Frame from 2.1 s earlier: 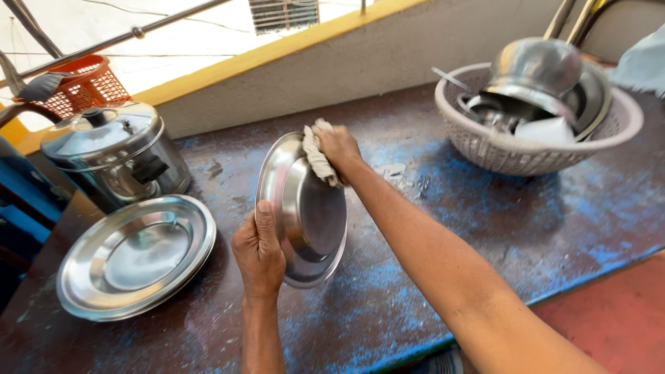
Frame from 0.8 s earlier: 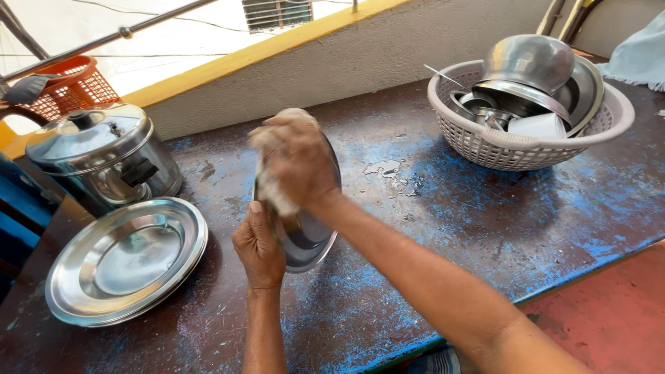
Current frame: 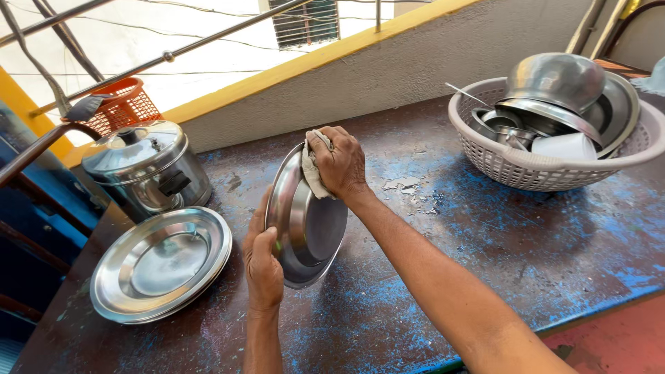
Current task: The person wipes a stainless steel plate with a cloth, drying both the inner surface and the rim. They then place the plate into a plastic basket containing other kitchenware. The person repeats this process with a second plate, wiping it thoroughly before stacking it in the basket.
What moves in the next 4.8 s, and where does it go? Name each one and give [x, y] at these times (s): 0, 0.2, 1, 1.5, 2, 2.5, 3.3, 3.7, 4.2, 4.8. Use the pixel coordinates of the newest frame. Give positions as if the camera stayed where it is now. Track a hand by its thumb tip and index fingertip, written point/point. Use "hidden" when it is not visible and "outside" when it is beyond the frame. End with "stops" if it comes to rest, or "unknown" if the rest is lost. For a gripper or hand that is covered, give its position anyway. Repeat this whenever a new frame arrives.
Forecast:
stainless steel plate: [306, 213] [306, 216] [322, 212] [321, 209] [323, 206] [331, 209] [298, 230] [306, 207] [326, 204] [321, 208]
beige wiping cloth: [315, 166] [291, 185] [295, 161] [300, 169] [302, 168] [313, 168] [298, 178] [295, 166] [305, 162] [332, 160]
left hand: [268, 226]/[276, 194] [270, 193]/[287, 210] [276, 213]/[291, 215] [283, 211]/[295, 224] [284, 207]/[294, 228] [292, 210]/[301, 222] [242, 187]/[261, 188] [264, 186]/[280, 208] [276, 196]/[288, 216] [282, 201]/[289, 218]
right hand: [315, 134]/[316, 137] [283, 152]/[282, 149] [271, 173]/[271, 169] [279, 161]/[277, 156] [286, 158]/[280, 160] [288, 159]/[286, 151] [260, 182]/[263, 177] [303, 136]/[301, 137] [313, 127]/[312, 118] [339, 131]/[334, 132]

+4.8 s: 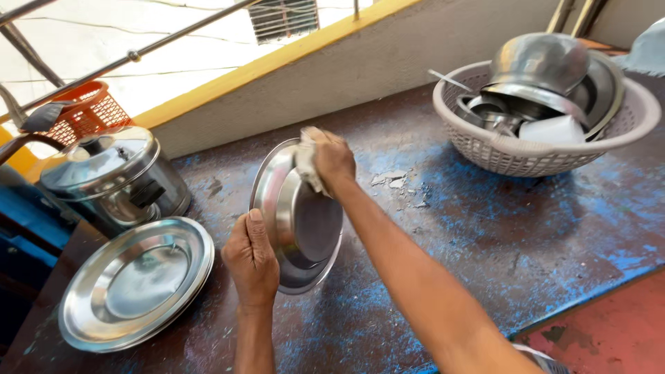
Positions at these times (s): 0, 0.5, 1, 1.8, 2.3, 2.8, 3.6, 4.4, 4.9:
stainless steel plate: [297, 216] [300, 219] [300, 218] [282, 220] [280, 219] [287, 218] [295, 221] [298, 214] [298, 204]
beige wiping cloth: [308, 163] [309, 167] [288, 173] [266, 185] [305, 168] [298, 160] [282, 181] [302, 166] [319, 163]
left hand: [254, 212]/[264, 229] [264, 214]/[273, 224] [259, 214]/[269, 228] [220, 196]/[257, 202] [241, 212]/[255, 230] [245, 214]/[257, 234] [262, 216]/[270, 228] [263, 217]/[273, 229] [258, 229]/[262, 206]
right hand: [312, 133]/[308, 133] [313, 135]/[310, 139] [297, 136]/[286, 138] [250, 150]/[261, 155] [310, 135]/[302, 158] [306, 125]/[305, 132] [291, 131]/[283, 133] [311, 130]/[301, 135] [315, 119]/[316, 135]

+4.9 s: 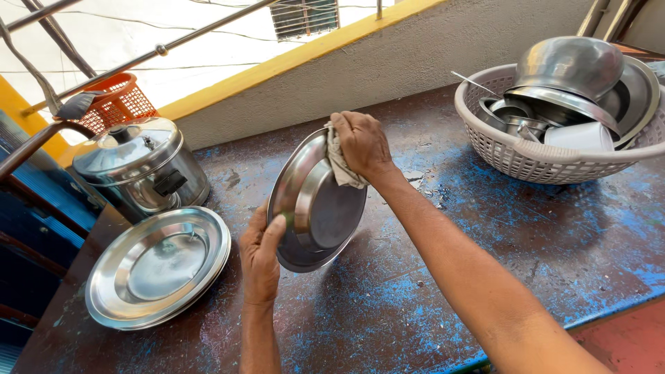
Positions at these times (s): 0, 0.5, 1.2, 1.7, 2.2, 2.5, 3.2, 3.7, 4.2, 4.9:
stainless steel plate: [317, 198] [305, 209] [304, 213] [308, 214] [293, 198] [306, 198] [308, 205] [292, 202] [278, 194] [304, 194]
beige wiping cloth: [340, 158] [269, 194] [338, 175] [287, 176] [318, 159] [266, 192] [251, 224] [307, 206] [295, 234] [297, 223]
left hand: [278, 220]/[283, 198] [248, 208]/[276, 223] [261, 218]/[279, 238] [269, 217]/[288, 215] [232, 223]/[256, 215] [232, 218]/[251, 199] [217, 227]/[239, 202] [223, 200]/[248, 186] [217, 202]/[235, 187] [243, 196]/[261, 183]
right hand: [338, 113]/[338, 130] [244, 172]/[244, 167] [337, 145]/[330, 160] [283, 136]/[271, 133] [322, 121]/[319, 119] [225, 235]/[218, 215] [218, 198]/[208, 184] [299, 206]/[296, 162] [318, 250]/[287, 235] [294, 243]/[280, 230]

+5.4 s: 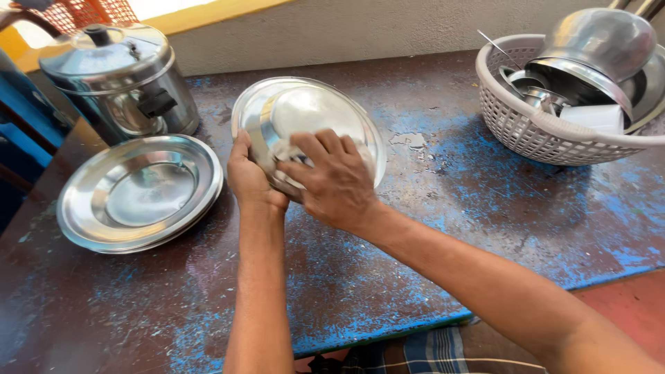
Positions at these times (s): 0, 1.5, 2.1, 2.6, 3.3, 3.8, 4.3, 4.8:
stainless steel plate: [309, 140] [267, 102] [281, 84] [299, 85] [301, 94] [292, 103] [311, 117] [332, 120]
beige wiping cloth: [299, 161] [323, 163] [328, 181] [332, 185] [337, 181] [338, 180] [325, 183] [310, 167]
left hand: [238, 132]/[259, 119] [232, 136]/[256, 121] [268, 131]/[282, 114] [286, 127]/[302, 144] [282, 132]/[299, 167] [276, 141]/[300, 151] [256, 136]/[278, 124] [244, 125]/[294, 122]
right hand: [308, 180]/[287, 165] [306, 157]/[323, 142] [311, 163]/[316, 144] [312, 167]/[314, 150] [318, 171]/[327, 150] [320, 172]/[338, 152] [318, 191]/[313, 172] [304, 184]/[296, 151]

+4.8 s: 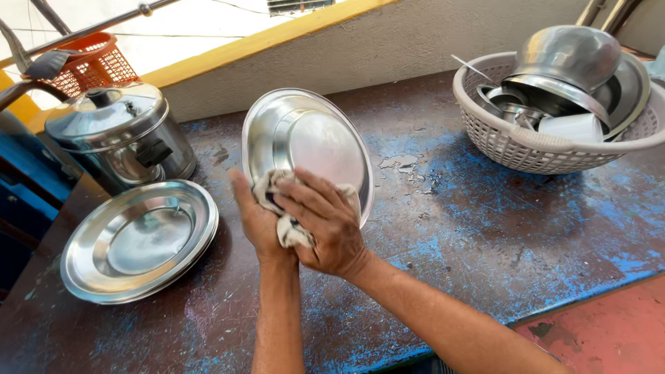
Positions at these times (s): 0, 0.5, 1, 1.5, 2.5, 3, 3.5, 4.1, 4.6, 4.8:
stainless steel plate: [308, 160] [300, 177] [304, 183] [292, 175] [295, 169] [264, 161] [284, 180] [322, 168] [327, 179] [329, 184]
beige wiping cloth: [289, 208] [311, 201] [248, 185] [331, 127] [337, 141] [309, 189] [346, 164] [376, 129] [397, 146] [378, 144]
left hand: [225, 174]/[271, 167] [229, 183]/[256, 166] [230, 201]/[249, 180] [204, 186]/[232, 170] [234, 182]/[261, 177] [193, 190]/[205, 171] [203, 195]/[221, 178] [233, 180]/[270, 199] [280, 215]/[286, 199] [291, 217]/[296, 202]
right hand: [284, 224]/[273, 194] [307, 176]/[311, 159] [238, 197]/[243, 173] [325, 100]/[322, 88] [334, 114]/[331, 112] [323, 203]/[303, 170] [333, 209]/[323, 146] [356, 130]/[355, 108] [373, 124]/[379, 114] [363, 118]/[376, 107]

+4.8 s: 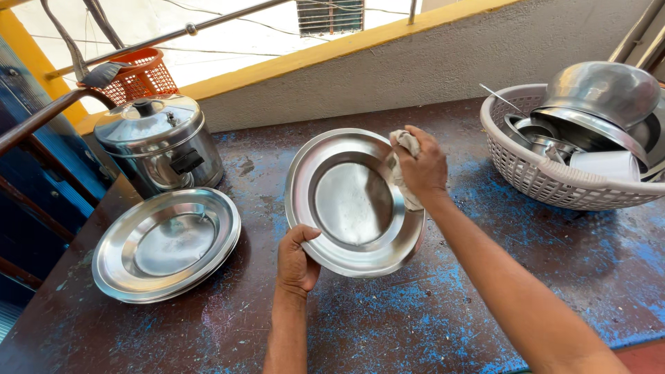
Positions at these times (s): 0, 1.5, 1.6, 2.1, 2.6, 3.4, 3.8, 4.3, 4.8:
stainless steel plate: [354, 202] [321, 211] [321, 207] [348, 214] [335, 206] [318, 195] [283, 190] [308, 194] [335, 197]
beige wiping cloth: [404, 166] [349, 236] [329, 253] [344, 191] [375, 202] [319, 226] [305, 245] [355, 209] [286, 222]
left hand: [314, 231]/[320, 217] [282, 231]/[290, 212] [276, 230]/[286, 211] [302, 229]/[312, 215] [295, 230]/[303, 212] [277, 226]/[288, 206] [250, 222]/[254, 202] [275, 226]/[280, 207] [269, 234]/[294, 210]
right hand: [391, 140]/[405, 130] [338, 244]/[340, 214] [324, 266]/[320, 235] [325, 191]/[331, 162] [371, 217]/[373, 190] [324, 247]/[316, 219] [321, 273]/[307, 249] [348, 235]/[348, 217] [306, 243]/[288, 224]

